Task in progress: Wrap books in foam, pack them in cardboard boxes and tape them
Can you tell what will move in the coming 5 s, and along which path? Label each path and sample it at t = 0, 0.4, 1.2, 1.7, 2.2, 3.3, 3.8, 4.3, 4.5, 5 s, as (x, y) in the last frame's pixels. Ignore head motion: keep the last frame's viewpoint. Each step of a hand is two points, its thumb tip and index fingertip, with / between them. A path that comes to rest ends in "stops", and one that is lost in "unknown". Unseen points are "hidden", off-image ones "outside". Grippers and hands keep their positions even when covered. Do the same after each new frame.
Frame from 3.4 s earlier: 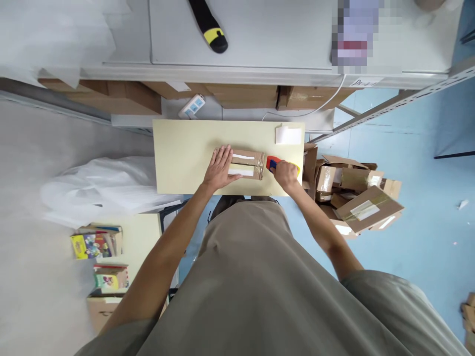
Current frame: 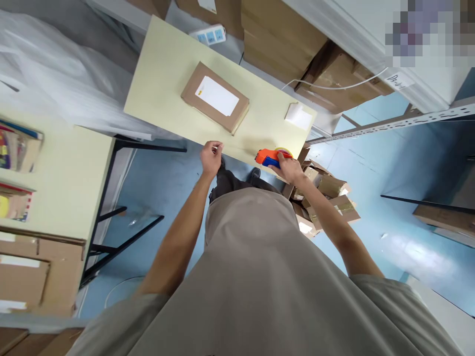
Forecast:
small cardboard box: (215, 98) (215, 98) (215, 98) (215, 98) hidden (232, 101) (233, 108) (225, 120) (230, 128) (229, 127)
orange and blue tape dispenser: (272, 158) (262, 146) (258, 150) (259, 149) (251, 149) (281, 134) (258, 136) (240, 153) (245, 159) (276, 152)
left hand: (222, 143)/(221, 146) (212, 132)/(213, 133) (212, 127)/(208, 125) (229, 114)/(231, 125) unknown
right hand: (268, 165)/(278, 156) (258, 152)/(268, 145) (253, 156)/(262, 152) (252, 154)/(261, 150) (247, 156)/(253, 149) (276, 141)/(282, 135) (255, 144)/(257, 136) (236, 158)/(233, 156) (245, 166)/(245, 163) (272, 158)/(276, 153)

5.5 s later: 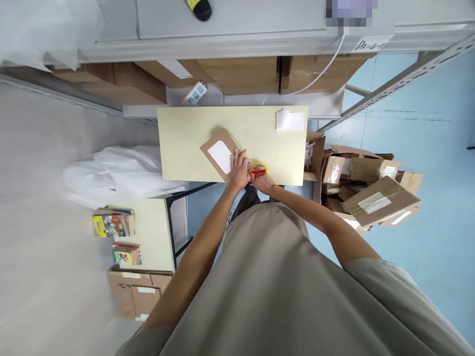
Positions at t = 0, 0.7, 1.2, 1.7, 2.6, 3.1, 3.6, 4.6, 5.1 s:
small cardboard box: (224, 155) (225, 155) (223, 155) (222, 155) (207, 164) (207, 164) (223, 154) (223, 158) (212, 160)
orange and blue tape dispenser: (258, 173) (277, 154) (264, 154) (261, 138) (244, 69) outside outside stops
left hand: (248, 173)/(254, 162) (249, 174)/(253, 166) (246, 171)/(253, 163) (246, 170)/(252, 164) (244, 111)/(230, 68) (249, 81)/(243, 35) (236, 165)/(234, 151) (228, 138)/(226, 129) (203, 137)/(205, 145)
right hand: (255, 179)/(254, 176) (273, 163)/(277, 153) (261, 161)/(263, 156) unknown

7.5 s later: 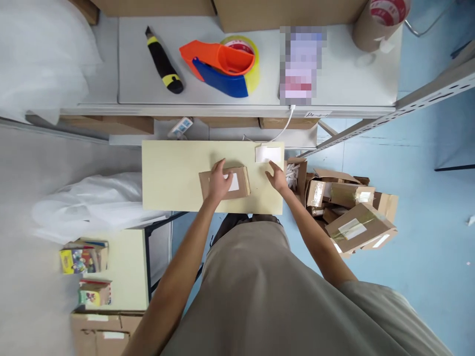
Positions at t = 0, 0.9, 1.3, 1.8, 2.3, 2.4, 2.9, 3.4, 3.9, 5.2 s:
white adhesive label: (269, 154) (269, 153) (274, 154) (293, 156) (291, 156) (291, 156) (300, 165) (288, 176) (279, 190) (267, 222)
left hand: (230, 172)/(226, 159) (260, 156)/(259, 157) (276, 163)/(276, 160) (275, 165)/(278, 151) (272, 167)/(281, 149) (272, 167)/(281, 149) (276, 170)/(278, 153) (266, 182)/(265, 178) (255, 205)/(252, 207) (267, 236)/(267, 238)
right hand: (264, 171)/(266, 161) (266, 157)/(269, 154) (273, 148)/(277, 147) (298, 149)/(302, 156) (299, 150)/(301, 152) (297, 151)/(299, 153) (310, 160)/(312, 168) (301, 171)/(302, 176) (299, 183)/(298, 185) (272, 237)/(271, 238)

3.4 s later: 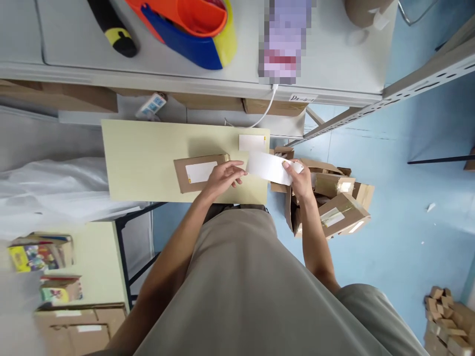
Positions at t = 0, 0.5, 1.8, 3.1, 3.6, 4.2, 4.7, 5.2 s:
white adhesive label: (270, 167) (259, 183) (243, 218) (313, 179) (329, 179) (325, 167) (224, 178) (171, 193)
label backing paper: hidden hidden hidden (283, 184) (296, 167) (297, 168) hidden hidden
left hand: (246, 173)/(246, 168) (231, 198)/(228, 200) (243, 231)/(244, 233) (279, 177)/(280, 178) (289, 174)/(291, 176) (272, 169)/(271, 169) (220, 186)/(219, 187) (153, 201)/(162, 201)
right hand: (284, 162)/(285, 167) (280, 175)/(280, 176) (247, 233)/(246, 234) (332, 188)/(328, 190) (341, 181)/(335, 186) (323, 176)/(318, 181) (227, 194)/(227, 199) (202, 192)/(210, 192)

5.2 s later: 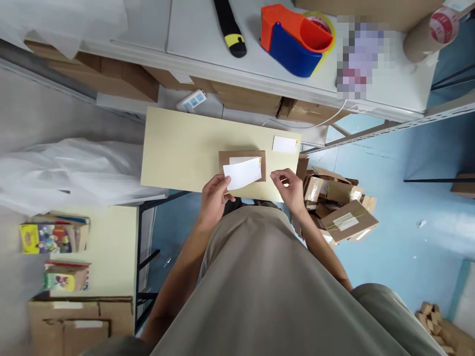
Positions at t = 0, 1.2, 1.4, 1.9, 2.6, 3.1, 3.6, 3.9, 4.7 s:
left hand: (232, 177)/(229, 180) (223, 172)/(222, 175) (224, 172)/(224, 175) (230, 166)/(230, 169) (230, 166)/(232, 169) (231, 166)/(233, 169) (231, 166)/(233, 168) (230, 166)/(232, 169) (231, 174)/(231, 174)
right hand: (269, 175)/(268, 177) (251, 177)/(254, 182) (252, 173)/(255, 180) (257, 167)/(258, 173) (259, 169)/(257, 171) (254, 169)/(257, 167) (242, 172)/(244, 171) (236, 159)/(241, 165) (230, 169)/(239, 164)

